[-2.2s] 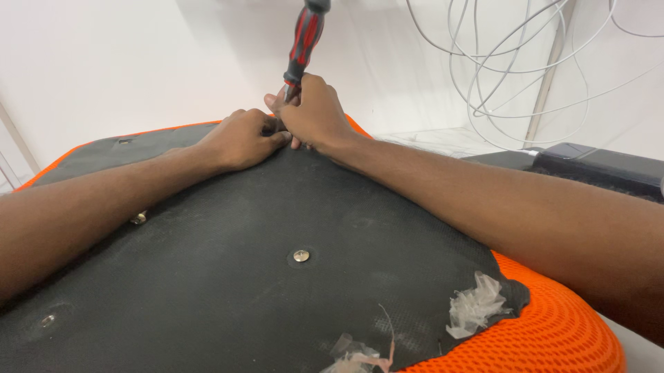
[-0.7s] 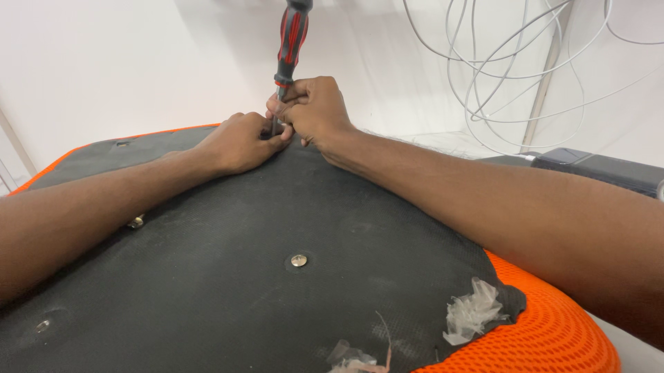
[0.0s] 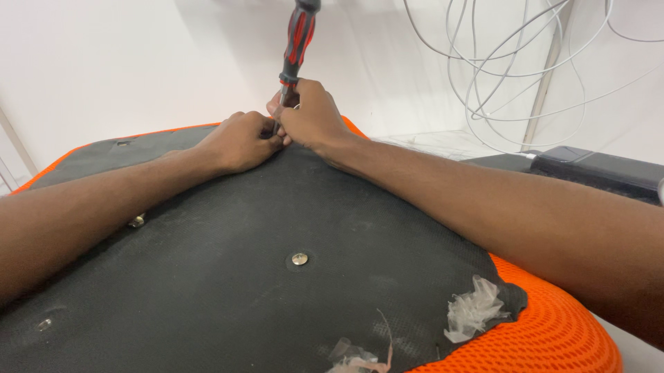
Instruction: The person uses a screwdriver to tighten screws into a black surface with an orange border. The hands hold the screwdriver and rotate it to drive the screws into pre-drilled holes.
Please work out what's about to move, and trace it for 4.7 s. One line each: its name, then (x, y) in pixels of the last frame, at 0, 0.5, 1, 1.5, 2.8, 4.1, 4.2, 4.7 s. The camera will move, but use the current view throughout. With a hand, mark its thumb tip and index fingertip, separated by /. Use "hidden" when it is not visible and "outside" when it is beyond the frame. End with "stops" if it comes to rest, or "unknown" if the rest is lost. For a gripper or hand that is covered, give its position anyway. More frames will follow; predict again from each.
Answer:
red and black screwdriver: (293, 62) (298, 65) (306, 65) (300, 65) (284, 63) (282, 63) (282, 63) (268, 63)
right hand: (272, 104)/(275, 110) (267, 106)/(282, 111) (286, 107)/(280, 102) (272, 103)/(286, 111) (264, 104)/(279, 104) (264, 108)/(283, 104) (262, 107)/(281, 104) (260, 98)/(252, 99)

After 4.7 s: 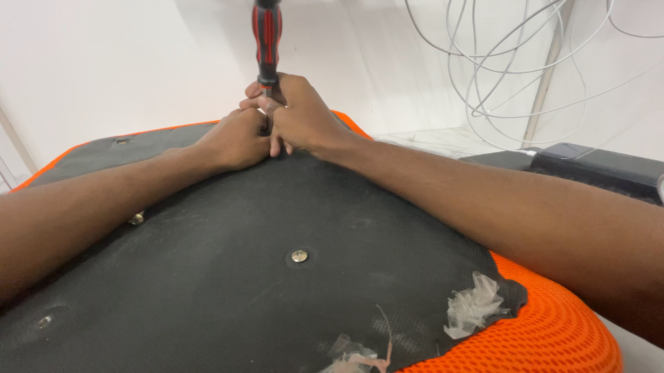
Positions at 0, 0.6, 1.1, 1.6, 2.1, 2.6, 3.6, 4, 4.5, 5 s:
red and black screwdriver: (268, 62) (281, 62) (298, 64) (272, 62) (276, 60) (285, 60) (293, 61) (287, 60) (292, 60) (310, 64)
right hand: (259, 97)/(252, 98) (268, 101)/(274, 104) (271, 98)/(281, 107) (264, 100)/(262, 96) (263, 99)/(268, 102) (266, 99)/(273, 106) (268, 101)/(277, 111) (269, 100)/(274, 106) (269, 100)/(284, 110) (278, 48)/(313, 26)

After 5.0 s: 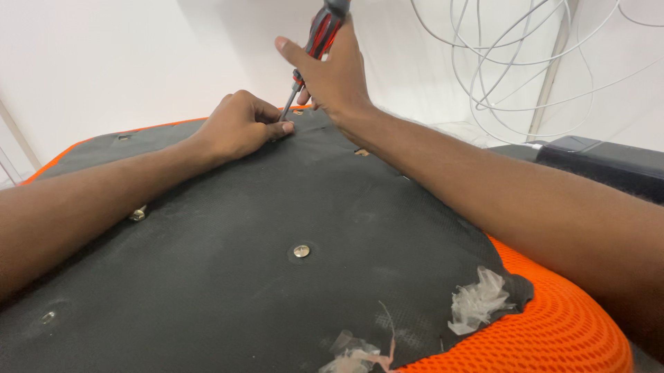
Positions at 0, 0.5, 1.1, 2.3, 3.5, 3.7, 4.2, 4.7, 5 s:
red and black screwdriver: (310, 57) (302, 58) (278, 51) (283, 54) (274, 53) (269, 53) (274, 54) (241, 53) (239, 54)
left hand: (291, 126)/(284, 133) (290, 128)/(285, 132) (290, 123)/(282, 134) (282, 123)/(279, 130) (274, 79)/(284, 92) (270, 80)/(276, 89) (277, 85)/(288, 96) (257, 87)/(263, 89) (256, 88)/(264, 92)
right hand: (277, 41)/(313, 19) outside/(308, 30) (252, 35)/(273, 32) (265, 97)/(274, 81) (264, 120)/(274, 120) (261, 134)/(279, 134) (267, 129)/(281, 129) (265, 139)/(281, 139) (268, 140)/(281, 139)

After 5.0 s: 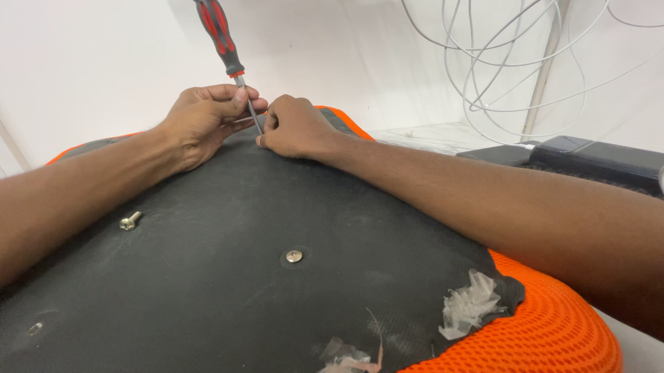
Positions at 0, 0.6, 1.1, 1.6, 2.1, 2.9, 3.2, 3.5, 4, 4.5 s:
red and black screwdriver: (231, 59) (232, 60) (226, 62) (227, 61) (228, 61) (235, 60) (248, 61) (237, 60) (235, 58) (244, 59)
left hand: (248, 93)/(257, 97) (254, 96)/(249, 101) (249, 94)/(265, 94) (254, 96)/(257, 96) (254, 92)/(267, 96) (253, 94)/(272, 97) (263, 97)/(268, 103) (257, 91)/(266, 95) stops

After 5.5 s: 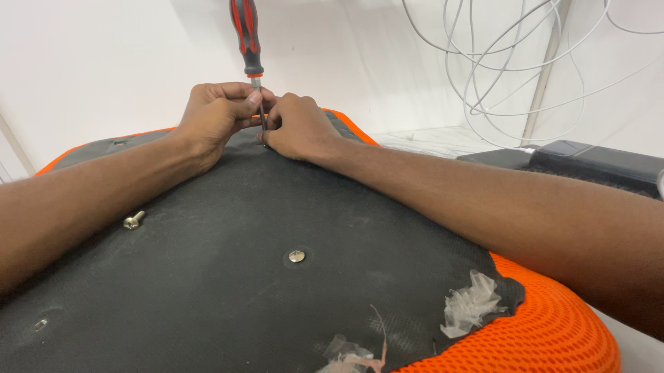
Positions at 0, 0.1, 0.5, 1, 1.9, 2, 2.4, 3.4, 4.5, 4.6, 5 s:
red and black screwdriver: (252, 60) (252, 60) (253, 61) (262, 62) (209, 189) (209, 189) (211, 189) (292, 40) (284, 63) (279, 63) (274, 63)
left hand: (261, 96)/(273, 100) (261, 96)/(272, 102) (264, 100)/(264, 102) (273, 100)/(270, 107) (268, 133)/(268, 114) (262, 129)/(264, 117) (222, 110)/(232, 106) (238, 121)/(247, 112) (262, 114)/(266, 107) (272, 120)/(278, 113) (275, 119)/(279, 119)
right hand: (261, 140)/(272, 141) (261, 141)/(273, 142) (262, 142)/(274, 141) (265, 143)/(275, 139) (284, 136)/(288, 130) (275, 126)/(284, 125) (255, 178)/(248, 171) (288, 68)/(287, 71) (276, 96)/(280, 89) (268, 96)/(274, 86) (254, 80)/(274, 83)

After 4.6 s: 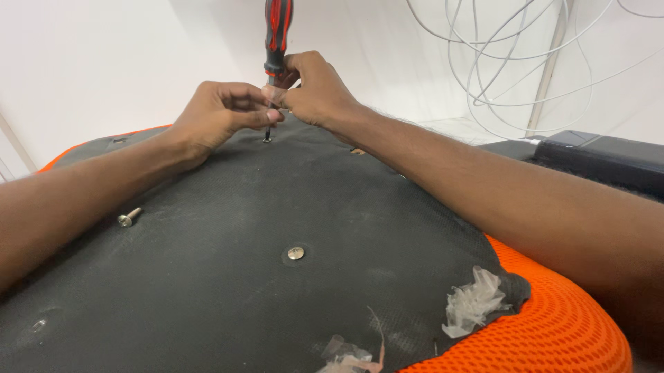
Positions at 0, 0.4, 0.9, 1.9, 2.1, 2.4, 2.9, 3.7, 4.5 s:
red and black screwdriver: (275, 56) (270, 56) (278, 56) (284, 55) (282, 56) (280, 55) (290, 58) stops
left hand: (269, 115)/(274, 107) (272, 114)/(276, 113) (281, 119)/(275, 122) (280, 115)/(271, 114) (279, 111)/(272, 113) (273, 112)/(279, 114) (279, 120)/(271, 117) stops
right hand: (264, 90)/(271, 80) (248, 73)/(270, 77) (250, 63)/(275, 90) (257, 64)/(279, 90) (253, 63)/(278, 89) (259, 61)/(272, 65) (262, 65)/(278, 84) (261, 73)/(276, 94) (262, 70)/(281, 93)

